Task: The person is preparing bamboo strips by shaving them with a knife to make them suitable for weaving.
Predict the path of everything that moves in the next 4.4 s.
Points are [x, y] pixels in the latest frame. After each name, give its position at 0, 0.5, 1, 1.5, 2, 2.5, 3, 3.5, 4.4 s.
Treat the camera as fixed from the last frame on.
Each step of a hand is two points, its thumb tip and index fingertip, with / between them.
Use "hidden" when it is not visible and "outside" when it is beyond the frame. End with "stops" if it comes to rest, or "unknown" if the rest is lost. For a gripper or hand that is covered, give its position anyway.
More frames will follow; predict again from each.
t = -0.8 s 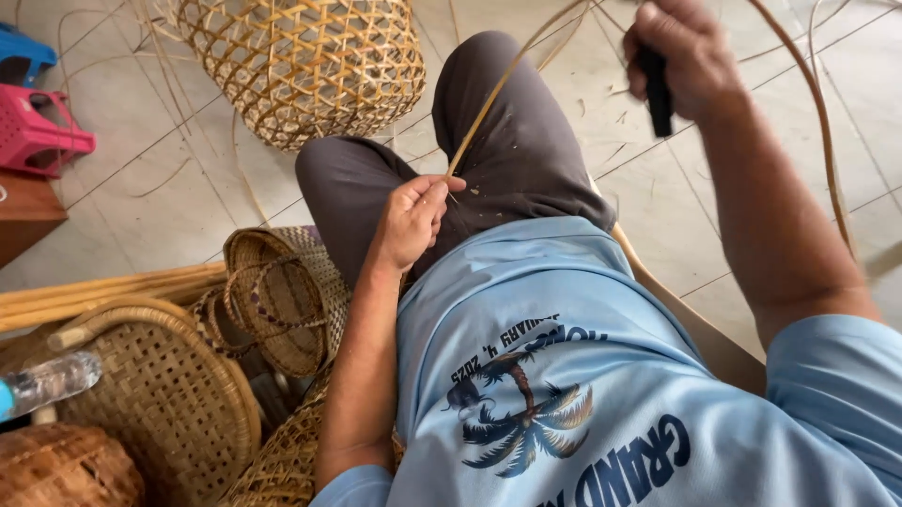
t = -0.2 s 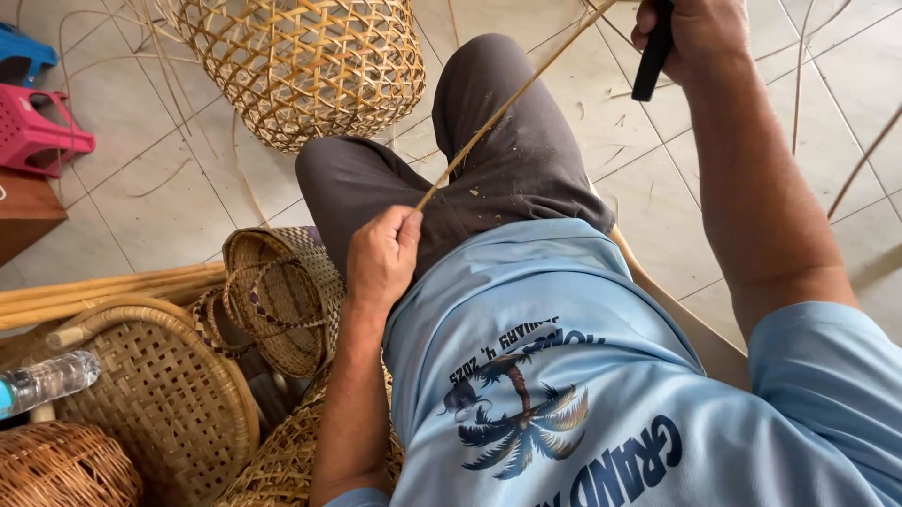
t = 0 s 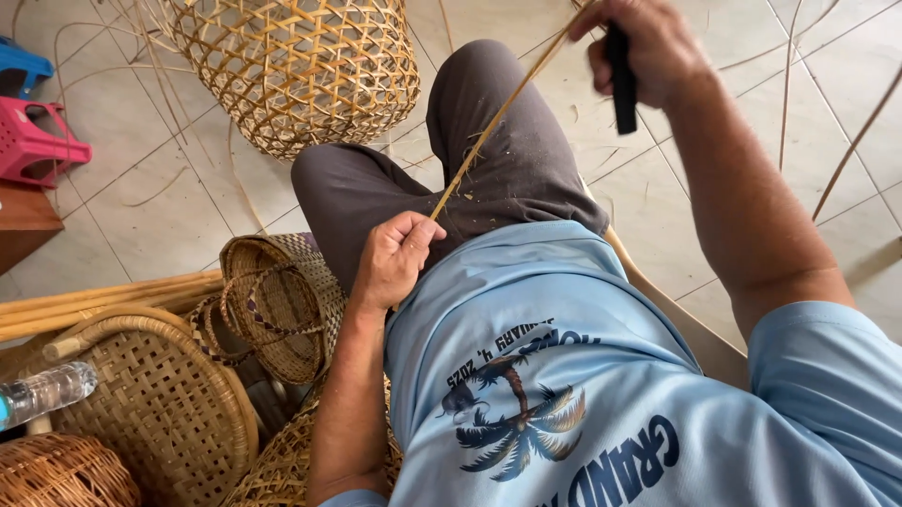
black-handled knife: [620, 63] [587, 67] [509, 126] [469, 168] [507, 128] [496, 137] [479, 133] [502, 133] [456, 220]
long thin bamboo strip: [507, 106] [519, 107] [528, 92] [527, 85] [514, 84] [508, 86] [509, 75] [517, 75] [513, 108]
left hand: [431, 223]/[441, 240] [435, 226]/[452, 240] [446, 222]/[454, 219] [472, 174]/[473, 195] [461, 196]/[480, 174] [452, 195]/[469, 186] [454, 189]/[471, 183] [452, 208]/[468, 197] [452, 222]/[459, 232]
right hand: [598, 9]/[577, 25] [575, 70]/[558, 35] [517, 137]/[502, 120] [493, 183]/[466, 144] [519, 145]/[496, 107] [500, 147]/[476, 101] [492, 159]/[472, 128] [509, 137]/[492, 118] [488, 212]/[465, 199]

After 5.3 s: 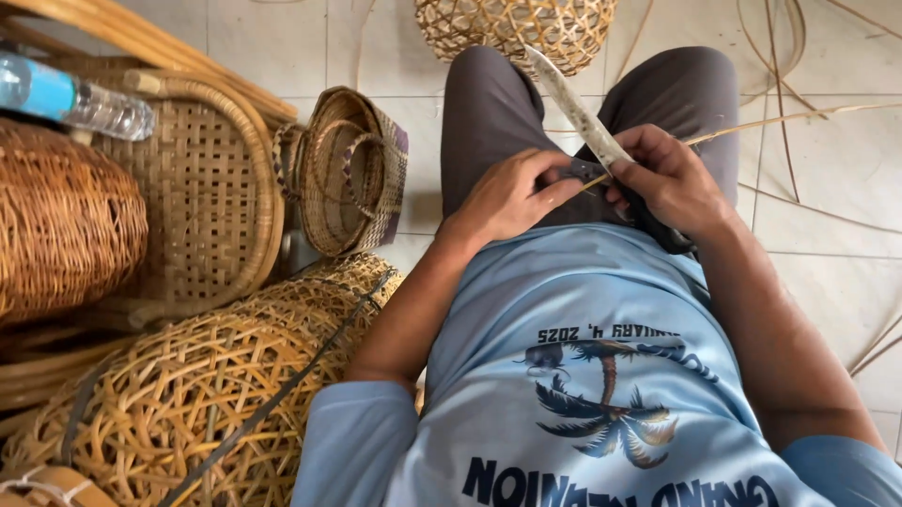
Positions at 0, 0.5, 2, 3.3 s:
black-handled knife: [609, 152] [455, 103] [200, 213] [200, 213]
long thin bamboo strip: [719, 134] [711, 140] [770, 104] outside
left hand: [581, 184]/[567, 171] [427, 84]/[446, 79] [303, 79]/[286, 65] [264, 78]/[262, 65]
right hand: [612, 174]/[605, 157] [618, 178]/[599, 147] [633, 146]/[636, 105] [842, 259]/[835, 251]

